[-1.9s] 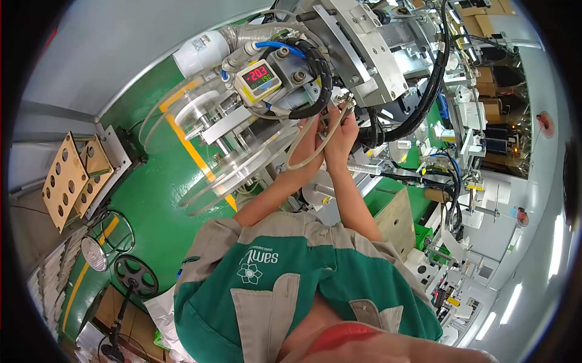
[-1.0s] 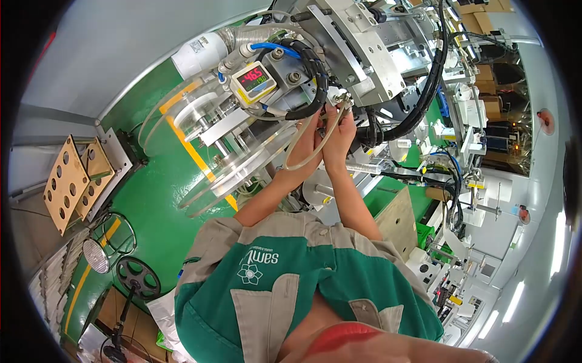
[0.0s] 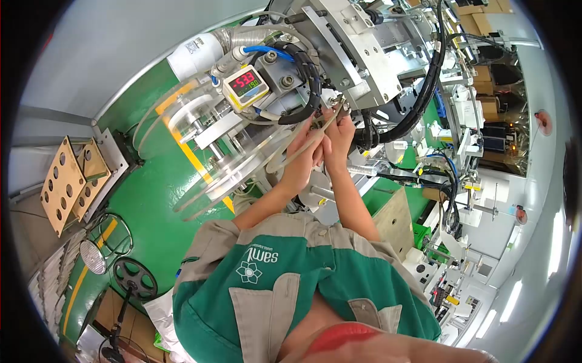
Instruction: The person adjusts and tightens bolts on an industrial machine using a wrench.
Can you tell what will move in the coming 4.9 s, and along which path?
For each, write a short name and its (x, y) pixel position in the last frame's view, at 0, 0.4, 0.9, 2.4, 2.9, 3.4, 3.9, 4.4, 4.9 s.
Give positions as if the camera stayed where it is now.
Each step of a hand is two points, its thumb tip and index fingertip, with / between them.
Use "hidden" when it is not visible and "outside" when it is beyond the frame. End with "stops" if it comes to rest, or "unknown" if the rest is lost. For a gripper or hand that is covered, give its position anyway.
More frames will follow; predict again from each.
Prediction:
silver open-end wrench: hidden hidden (339, 124) (327, 121) (331, 119) (396, 170) (414, 141) (378, 109) (372, 100)
left hand: (319, 133)/(316, 108) (312, 131)/(319, 108) (317, 140)/(315, 121) (313, 106)/(315, 101) (313, 107)/(313, 102) (317, 112)/(315, 103) (321, 108)/(314, 97) (331, 118)/(329, 103) (343, 102)/(331, 102)
right hand: (326, 109)/(325, 115) (328, 110)/(324, 113) (330, 122)/(329, 111) (329, 123)/(321, 108) (334, 126)/(322, 114) (398, 174)/(392, 161) (416, 149)/(418, 132) (378, 105)/(363, 99) (359, 101)/(348, 101)

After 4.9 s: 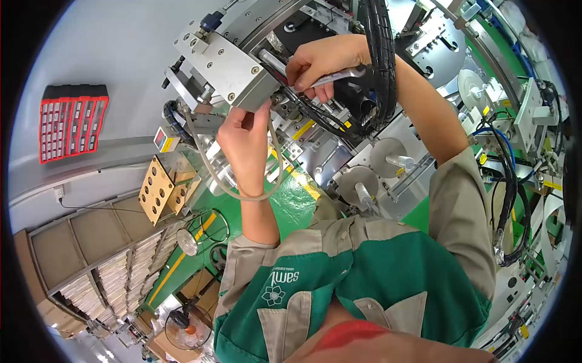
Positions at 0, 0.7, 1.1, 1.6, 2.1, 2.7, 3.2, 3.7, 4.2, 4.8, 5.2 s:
silver open-end wrench: (329, 78) (329, 100) (316, 71) (322, 87) (325, 90) (328, 78) (309, 68) (327, 84) (329, 100) (332, 90) (317, 65)
left hand: (266, 102)/(260, 106) (271, 98)/(260, 101) (268, 99)/(259, 102) (270, 100)/(263, 97) stops
right hand: (299, 89)/(299, 92) (301, 102)/(289, 105) (292, 88)/(292, 90) (298, 85)/(298, 86) (296, 93)/(294, 91) (304, 79)/(295, 81) (292, 82)/(292, 84) (297, 92)/(302, 95) (299, 99)/(289, 103) (301, 95)/(307, 98) (292, 87)/(297, 85)

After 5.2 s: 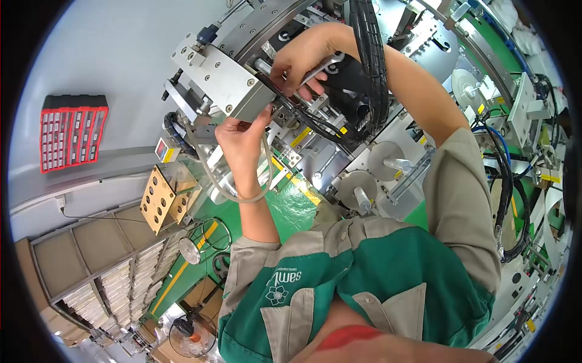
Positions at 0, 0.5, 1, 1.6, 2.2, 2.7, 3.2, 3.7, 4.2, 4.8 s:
silver open-end wrench: (311, 74) (297, 75) (304, 78) (298, 70) (310, 89) (313, 90) (319, 88) (326, 98) (326, 112) (323, 104)
left hand: (266, 107)/(262, 104) (266, 108)/(262, 104) (267, 106)/(263, 104) (268, 108)/(264, 106) (243, 119)/(256, 113) (259, 131)/(261, 118) (262, 110)/(255, 114) (267, 106)/(257, 114) (268, 106)/(262, 113) (268, 105)/(264, 106)
right hand: (288, 96)/(293, 93) (284, 96)/(285, 94) (289, 97)/(288, 96) (294, 85)/(290, 80) (293, 100)/(286, 98) (291, 100)/(289, 96) (307, 87)/(296, 86) (299, 104)/(292, 103) (304, 113)/(286, 114) (300, 109)/(290, 113)

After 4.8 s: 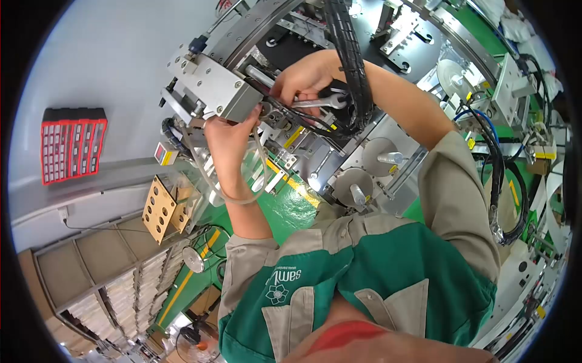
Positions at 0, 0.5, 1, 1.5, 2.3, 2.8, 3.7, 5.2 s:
silver open-end wrench: (309, 103) (314, 110) (313, 100) (306, 92) (302, 83) (302, 87) (287, 81) (286, 84)
left hand: (257, 107)/(254, 108) (258, 107)/(254, 106) (258, 107)/(254, 108) (259, 106)/(255, 105) (257, 105)/(255, 103) (256, 106)/(253, 102) (257, 104)/(253, 102) (261, 122)/(249, 115)
right hand: (288, 109)/(279, 113) (295, 111)/(282, 117) (295, 108)/(294, 112) (282, 91)/(276, 97) (288, 88)/(282, 88) (292, 95)/(293, 96) (276, 100)/(282, 101) (271, 101)/(269, 103)

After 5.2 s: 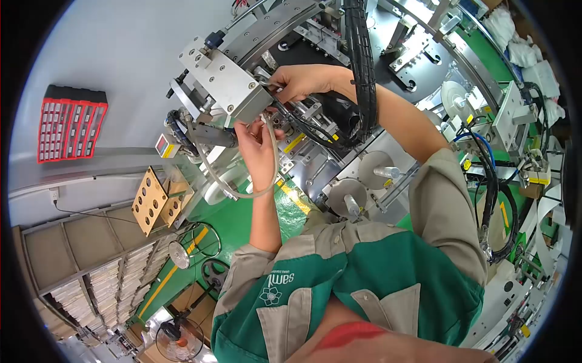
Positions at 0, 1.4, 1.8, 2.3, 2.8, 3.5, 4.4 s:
silver open-end wrench: (296, 90) (300, 86) (318, 95) (318, 96) (319, 97) (323, 111) (321, 106)
right hand: (279, 105)/(276, 107) (286, 101)/(286, 101) (290, 107)/(296, 108) (290, 108)/(294, 108) (290, 110)/(294, 109) (299, 116)/(302, 118) (296, 116)/(293, 113)

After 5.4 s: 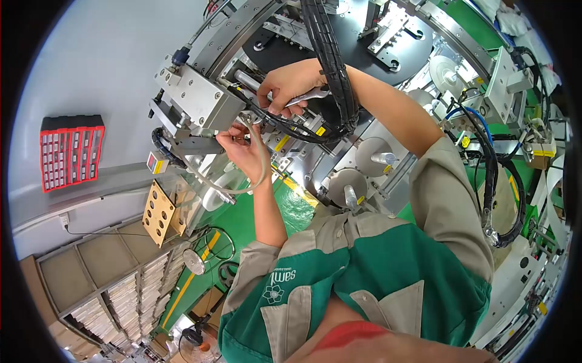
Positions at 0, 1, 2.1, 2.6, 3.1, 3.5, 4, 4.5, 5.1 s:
silver open-end wrench: (316, 167) (316, 167) (314, 158) (304, 175) (284, 164) (268, 155) (257, 158) (248, 157) (237, 159)
left hand: (256, 124)/(237, 132) (250, 141)/(239, 135) (316, 164)/(315, 159) (308, 177)/(308, 174) (273, 144)/(272, 139) (265, 141)/(265, 133) (254, 144)/(254, 135) (248, 143)/(249, 134) (245, 142)/(252, 142)
right hand: (274, 113)/(271, 112) (271, 113)/(261, 108) (269, 113)/(262, 109) (274, 114)/(260, 106) stops

